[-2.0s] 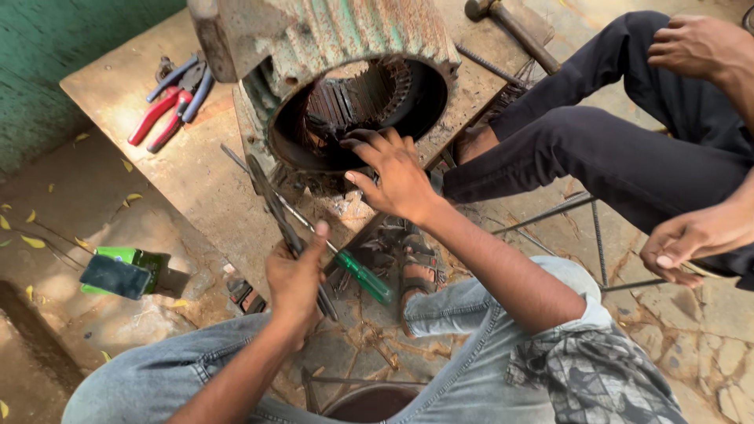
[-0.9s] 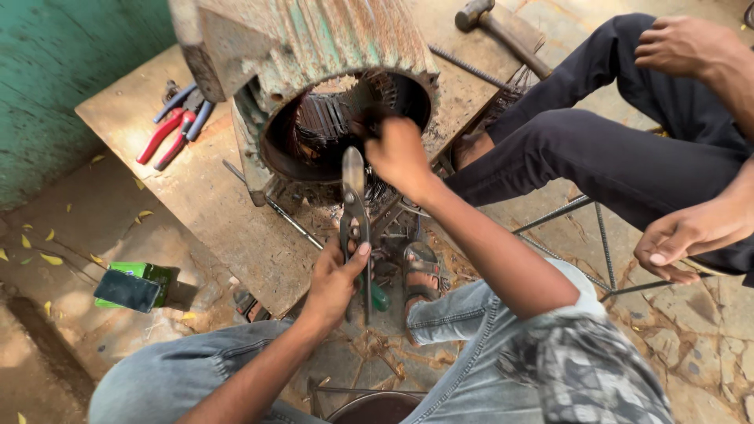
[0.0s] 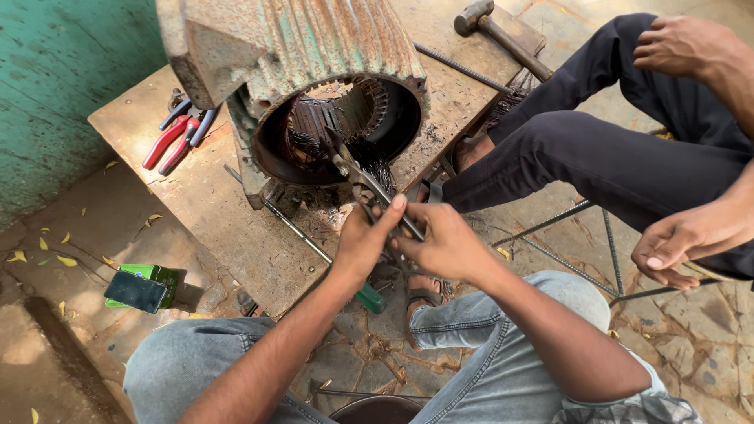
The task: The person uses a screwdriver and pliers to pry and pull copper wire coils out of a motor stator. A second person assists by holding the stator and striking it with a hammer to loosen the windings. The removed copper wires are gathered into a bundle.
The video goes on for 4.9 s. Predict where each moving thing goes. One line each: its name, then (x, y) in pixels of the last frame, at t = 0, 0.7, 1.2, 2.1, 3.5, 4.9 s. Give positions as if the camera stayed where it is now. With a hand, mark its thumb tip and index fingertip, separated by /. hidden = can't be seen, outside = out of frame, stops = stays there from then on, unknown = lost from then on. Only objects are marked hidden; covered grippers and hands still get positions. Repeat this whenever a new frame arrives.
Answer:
grey metal tin snips: (369, 192) (391, 164) (357, 168) (329, 210) (251, 214) (231, 235)
long green-handled screwdriver: (318, 250) (318, 250) (318, 250) (318, 250) (317, 306) (313, 308)
left hand: (398, 204)/(385, 220) (398, 156)/(426, 172) (377, 168)/(380, 187) (350, 238)/(352, 232) (267, 219)/(268, 236) (327, 234)/(316, 265)
right hand: (396, 245)/(400, 230) (421, 199)/(420, 194) (382, 208)/(391, 194) (371, 279)/(368, 256) (339, 369)/(349, 369) (298, 359)/(305, 355)

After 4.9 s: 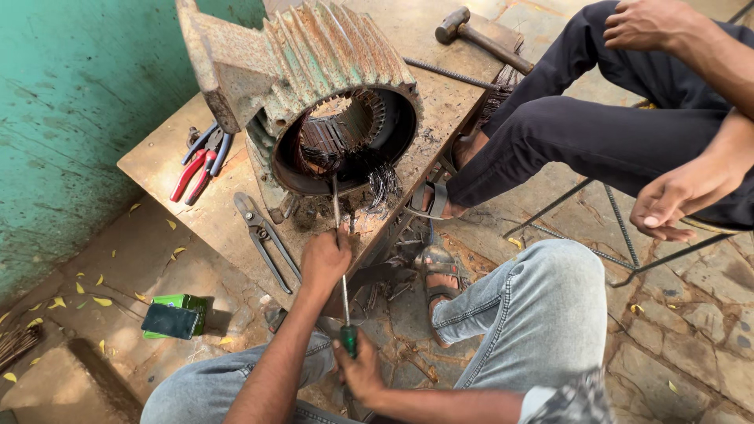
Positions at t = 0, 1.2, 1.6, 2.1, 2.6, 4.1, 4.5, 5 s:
long green-handled screwdriver: (344, 289) (346, 265) (324, 295) (341, 276) (343, 258) (323, 284) (313, 299) (277, 298)
left hand: (347, 225)/(340, 255) (243, 64)/(217, 44) (232, 71)/(192, 34) (233, 79)/(202, 57) (240, 73)/(209, 47) (245, 87)/(210, 53) (222, 129)/(121, 73) (122, 172)/(3, 123)
right hand: (335, 343)/(341, 340) (340, 310)/(351, 322) (331, 317)/(338, 319) (331, 336)/(340, 357) (336, 310)/(348, 327) (305, 367)/(322, 372) (290, 377)/(300, 367) (222, 357)/(235, 371)

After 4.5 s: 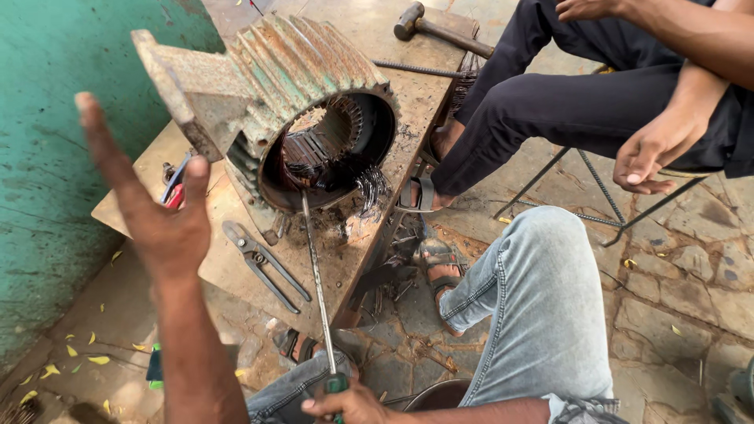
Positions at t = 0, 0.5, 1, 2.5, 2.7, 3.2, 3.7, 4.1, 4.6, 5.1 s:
long green-handled screwdriver: (323, 316) (288, 322) (300, 313) (375, 293) (396, 310) (382, 300) (361, 308) (356, 299) (358, 295) (349, 291)
left hand: (207, 167)/(98, 132) (117, 228)/outside outside (165, 155)/(107, 135) (188, 200)/(168, 204) (263, 253)/(248, 246) (262, 258)/(248, 251) (261, 238)/(250, 244) (336, 204)/(332, 241) (327, 210)/(330, 242)
right hand: (315, 398)/(323, 386) (244, 392)/(260, 403) (262, 371)/(288, 385) (396, 368)/(385, 339) (429, 404)/(430, 354) (420, 389)/(413, 344) (386, 395)/(380, 353) (377, 385)/(377, 343) (384, 377)/(373, 353) (391, 369)/(358, 330)

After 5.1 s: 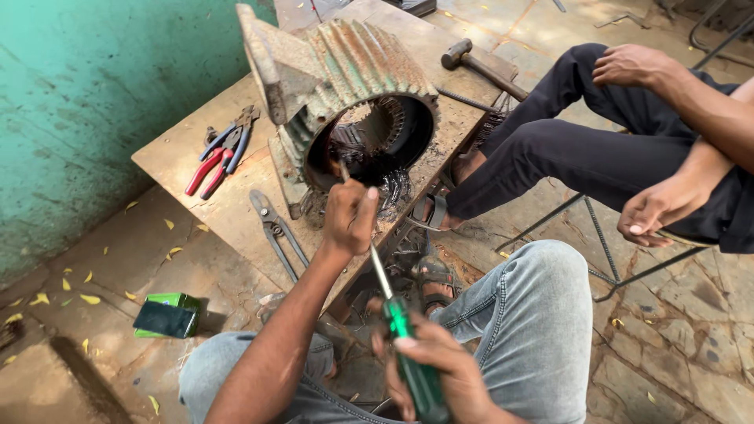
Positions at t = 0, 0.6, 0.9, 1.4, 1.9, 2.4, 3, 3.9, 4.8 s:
grey metal tin snips: (277, 232) (277, 232) (277, 232) (277, 232) (277, 232) (252, 247) (205, 213) (417, 225) (377, 212)
long green-handled screwdriver: (378, 266) (424, 199) (476, 121) (419, 231) (407, 164) (425, 299) (308, 260) (295, 250) (295, 250)
left hand: (372, 190)/(362, 222) (226, 153)/(283, 164) (188, 153)/(230, 178) (274, 219)/(261, 239) (290, 248)/(271, 261) (258, 225)/(253, 231) (200, 211)/(206, 225) (399, 260)/(392, 261) (407, 254)/(377, 243)
right hand: (409, 341)/(376, 305) (513, 238)/(478, 217) (626, 43)/(569, 65) (468, 291)/(452, 271) (456, 175)/(433, 180) (484, 410)/(461, 369) (351, 308)/(360, 282) (384, 300)/(385, 295) (385, 288)/(389, 280)

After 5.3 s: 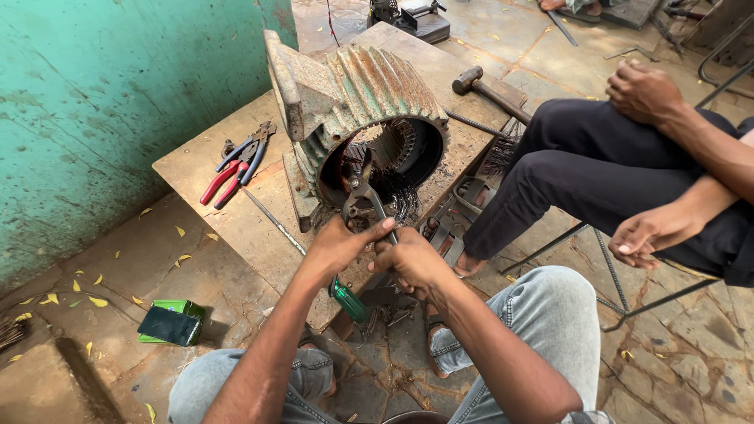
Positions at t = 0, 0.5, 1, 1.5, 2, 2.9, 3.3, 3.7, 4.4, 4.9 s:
grey metal tin snips: (365, 203) (354, 194) (348, 199) (350, 206) (349, 196) (352, 216) (238, 208) (252, 219) (258, 215) (279, 195)
left hand: (388, 227)/(370, 245) (370, 203)/(348, 237) (366, 210)/(361, 225) (360, 223)/(356, 237) (374, 208)/(358, 229) (364, 250)/(345, 260) (260, 213)/(252, 227) (265, 223)/(259, 235) (256, 228)/(246, 226) (288, 211)/(255, 168)
right hand: (373, 265)/(394, 261) (350, 244)/(353, 242) (341, 240)/(343, 236) (338, 248)/(332, 251) (346, 233)/(341, 246) (374, 278)/(372, 262) (373, 177)/(381, 173) (401, 219)/(399, 203) (389, 235)/(380, 210) (387, 196)/(390, 182)

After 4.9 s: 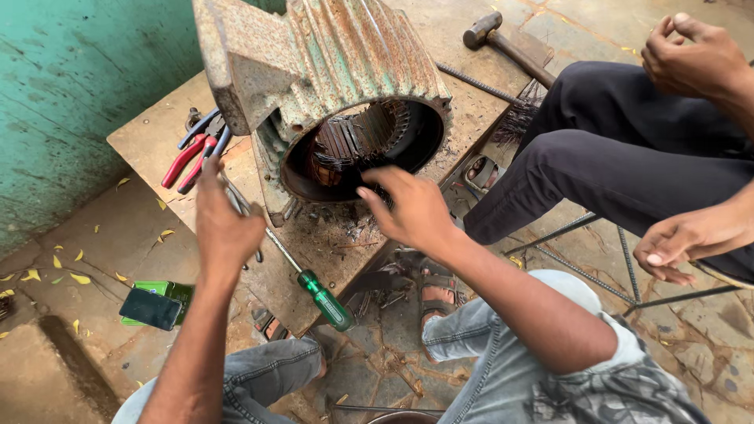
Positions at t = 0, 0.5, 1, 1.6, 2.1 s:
left hand: (252, 206)/(209, 157) (289, 200)/(250, 128) (314, 200)/(250, 131) (263, 185)/(172, 122) (287, 111)/(221, 33)
right hand: (364, 195)/(369, 177) (334, 166)/(357, 154) (339, 163)/(355, 171) (323, 191)/(359, 170) (308, 190)/(360, 189)

